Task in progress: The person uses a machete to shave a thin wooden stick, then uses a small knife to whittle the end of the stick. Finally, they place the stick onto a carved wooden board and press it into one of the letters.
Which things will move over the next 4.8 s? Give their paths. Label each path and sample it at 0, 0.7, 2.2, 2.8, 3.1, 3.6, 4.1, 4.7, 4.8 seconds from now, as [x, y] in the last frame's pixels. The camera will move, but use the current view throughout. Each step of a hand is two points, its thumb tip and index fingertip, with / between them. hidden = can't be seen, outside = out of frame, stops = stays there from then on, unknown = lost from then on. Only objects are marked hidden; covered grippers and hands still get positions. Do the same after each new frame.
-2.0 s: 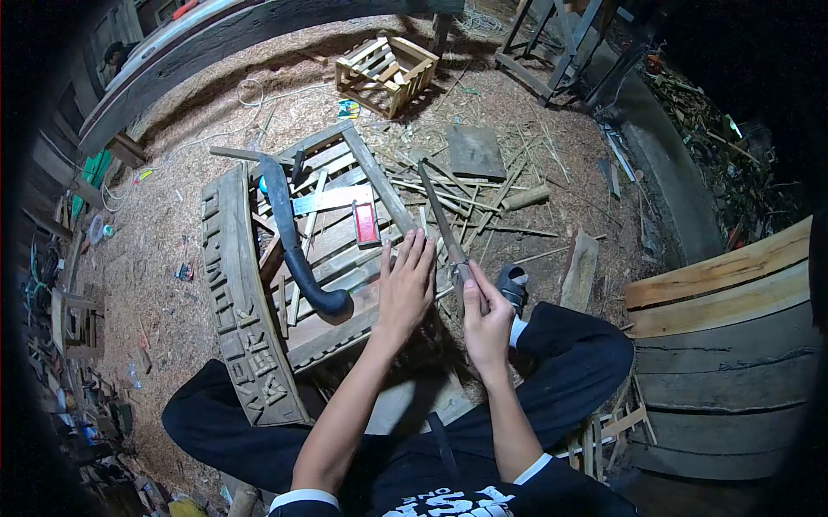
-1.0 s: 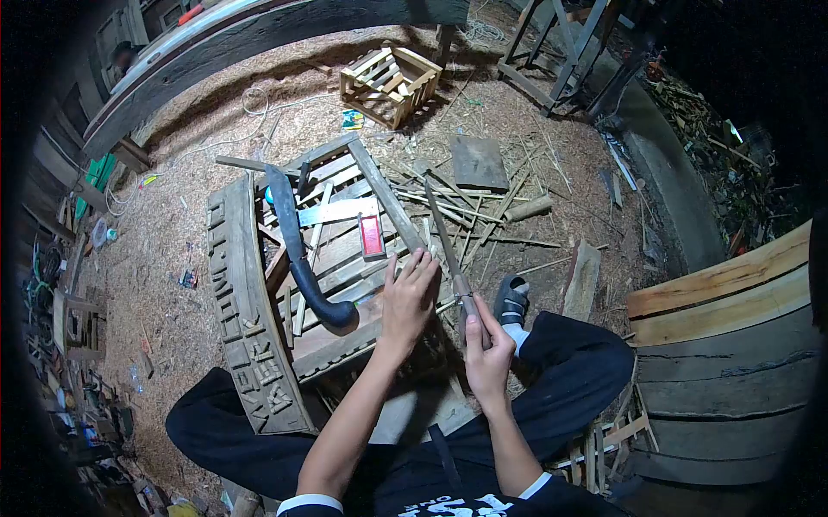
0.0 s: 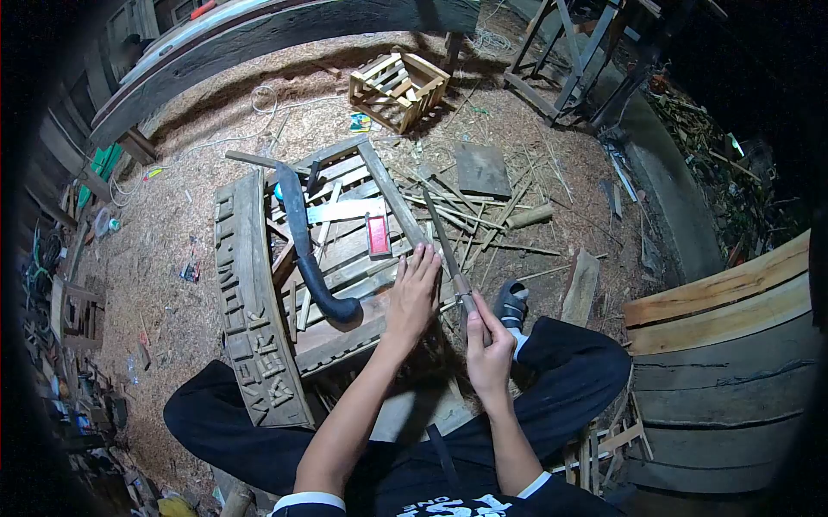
hand saw with brown handle: [454, 270] [460, 281] [460, 277] [453, 256] [450, 251] [459, 265] [450, 249] [456, 278] [460, 285]
right hand: [472, 311]/[477, 290] [478, 316]/[481, 299] [479, 307]/[480, 293] [468, 276]/[471, 263] [466, 269]/[470, 258] [477, 281]/[475, 270] [469, 272]/[468, 264] [476, 307]/[478, 291] [479, 313]/[481, 297]

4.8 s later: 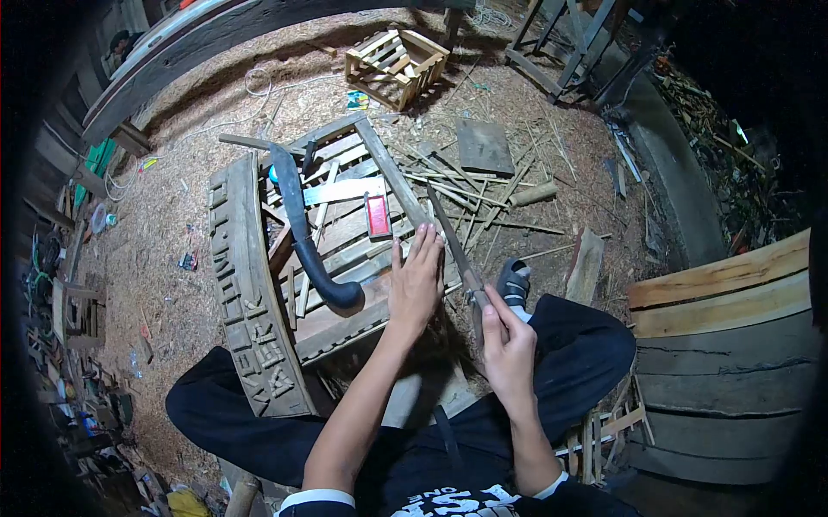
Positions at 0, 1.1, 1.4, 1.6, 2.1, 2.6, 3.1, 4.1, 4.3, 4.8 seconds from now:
hand saw with brown handle: [464, 268] [467, 267] [462, 258] [465, 264] [456, 243] [451, 236] [452, 239] [464, 273] [465, 268] [460, 259]
right hand: [485, 298]/[486, 280] [491, 297]/[487, 284] [480, 283]/[480, 269] [487, 295]/[483, 281] [473, 264]/[475, 246] [469, 252]/[470, 241] [474, 261]/[476, 249] [487, 304]/[488, 287] [492, 305]/[493, 288] [478, 286]/[479, 270]

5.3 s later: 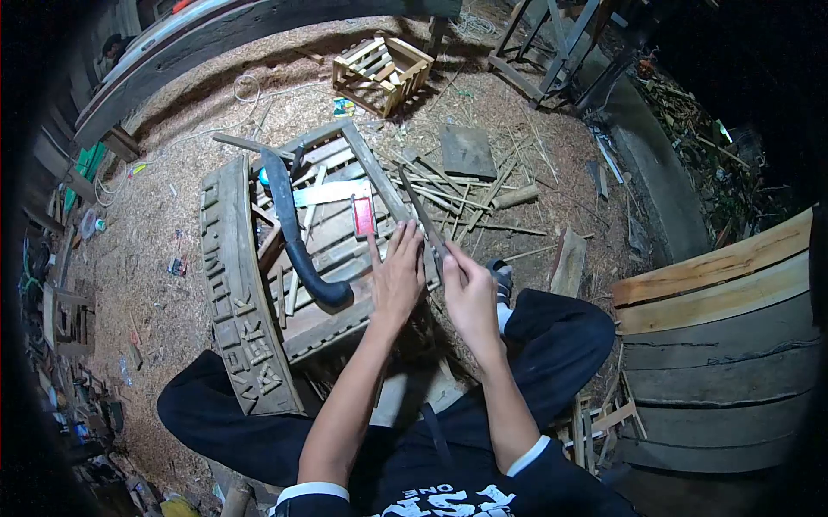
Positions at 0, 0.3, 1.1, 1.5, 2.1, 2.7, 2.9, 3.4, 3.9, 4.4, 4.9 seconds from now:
hand saw with brown handle: [432, 234] [433, 232] [433, 234] [448, 251] [442, 242] [356, 231] [345, 229] stops
thin pale wooden stick: hidden hidden hidden hidden [407, 242] [319, 314] [318, 322] [310, 335] [332, 306] [339, 296] [316, 347]
left hand: [417, 250]/[418, 229] [418, 252]/[419, 230] [419, 258]/[422, 235] [421, 252]/[420, 233] [405, 256]/[402, 236] [319, 247]/[324, 232] [320, 258]/[318, 244] [320, 292]/[322, 278] [338, 298]/[340, 285] [338, 294]/[341, 283] [330, 290]/[335, 276]
right hand: [453, 258]/[454, 247] [457, 257]/[458, 247] [450, 251]/[450, 242] [469, 271]/[468, 261] [454, 272]/[459, 251] [364, 285]/[365, 259] [336, 255]/[337, 226] [332, 285]/[331, 277] [343, 288]/[348, 280] [348, 254]/[363, 247] [339, 289]/[343, 277]

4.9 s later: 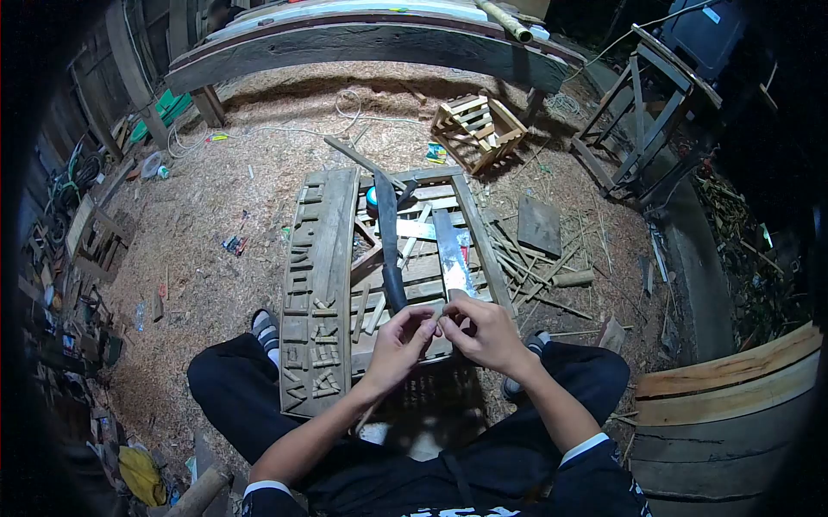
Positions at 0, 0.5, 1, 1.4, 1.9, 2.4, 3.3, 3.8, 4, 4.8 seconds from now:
thin pale wooden stick: [401, 367] [427, 328] [384, 370] [411, 372] [401, 370] [427, 327] [424, 385] [422, 384] [427, 385] [426, 372]
left hand: [432, 319]/[436, 308] [434, 322]/[437, 317] [404, 296]/[409, 296] [419, 307]/[427, 305] [424, 313]/[430, 308] [432, 323]/[436, 318] [423, 318]/[425, 313] [421, 319]/[422, 312] [420, 322]/[421, 313] [401, 296]/[399, 291]
right hand: [443, 321]/[448, 312] [433, 327]/[449, 324] [437, 367]/[450, 355] [442, 326]/[439, 305] [434, 304]/[431, 303] [441, 312]/[441, 309] [427, 313]/[427, 302] [420, 304]/[422, 302] [418, 306]/[421, 302] [407, 330]/[411, 293]

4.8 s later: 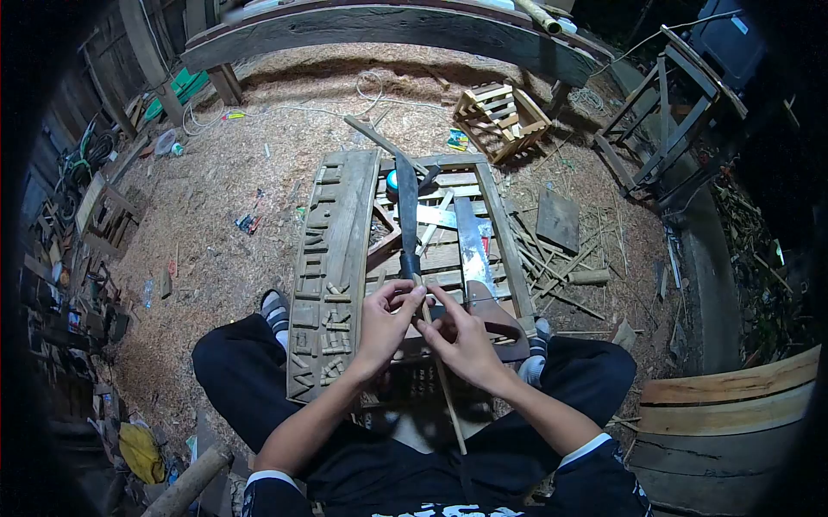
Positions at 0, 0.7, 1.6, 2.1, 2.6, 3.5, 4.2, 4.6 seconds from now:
thin pale wooden stick: [440, 366] [433, 365] [408, 355] [402, 335] [396, 280] [412, 303] [496, 308] [518, 301]
long flat wooden strip: [384, 143] [384, 143] [384, 143] [384, 143] [384, 143] [447, 170] [600, 309] [630, 313]
dark folded sandpaper: [430, 176] [430, 176] [430, 176] [430, 176] [442, 179] [476, 188] [621, 282] [620, 275]
left hand: [420, 285]/[417, 280] [412, 286]/[405, 264] [393, 288]/[385, 268] [388, 267]/[383, 251] [399, 199]/[391, 191] [450, 209]/[448, 197] [503, 311]/[501, 292] [516, 311]/[516, 292]
right hand: [423, 321]/[430, 283] [413, 321]/[422, 272] [415, 314]/[424, 269] [407, 290]/[413, 247] [425, 188]/[424, 154] [473, 201]/[482, 160] [609, 292]/[634, 280] [614, 286]/[630, 260]

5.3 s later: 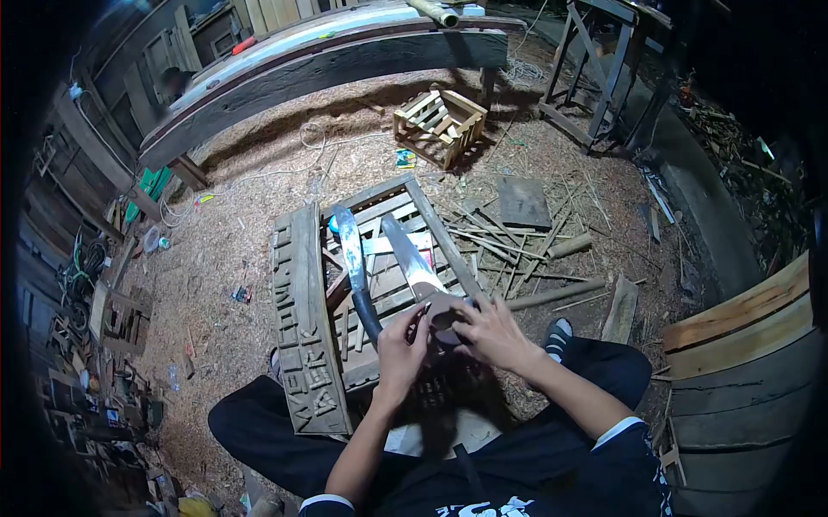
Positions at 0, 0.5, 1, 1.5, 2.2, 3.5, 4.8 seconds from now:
hand saw with brown handle: [418, 271] [399, 261] stops
thin pale wooden stick: [422, 314] [370, 413] [365, 402] [420, 370] stops
left hand: [425, 315]/[421, 299] [419, 337]/[416, 321] [413, 320]/[410, 303] [475, 308]/[473, 296] stops
right hand: [459, 350]/[449, 327] [433, 328]/[420, 300] [448, 300]/[449, 283] [504, 295]/[493, 273] [497, 284]/[503, 271] [496, 283]/[504, 283] [493, 281]/[498, 294]

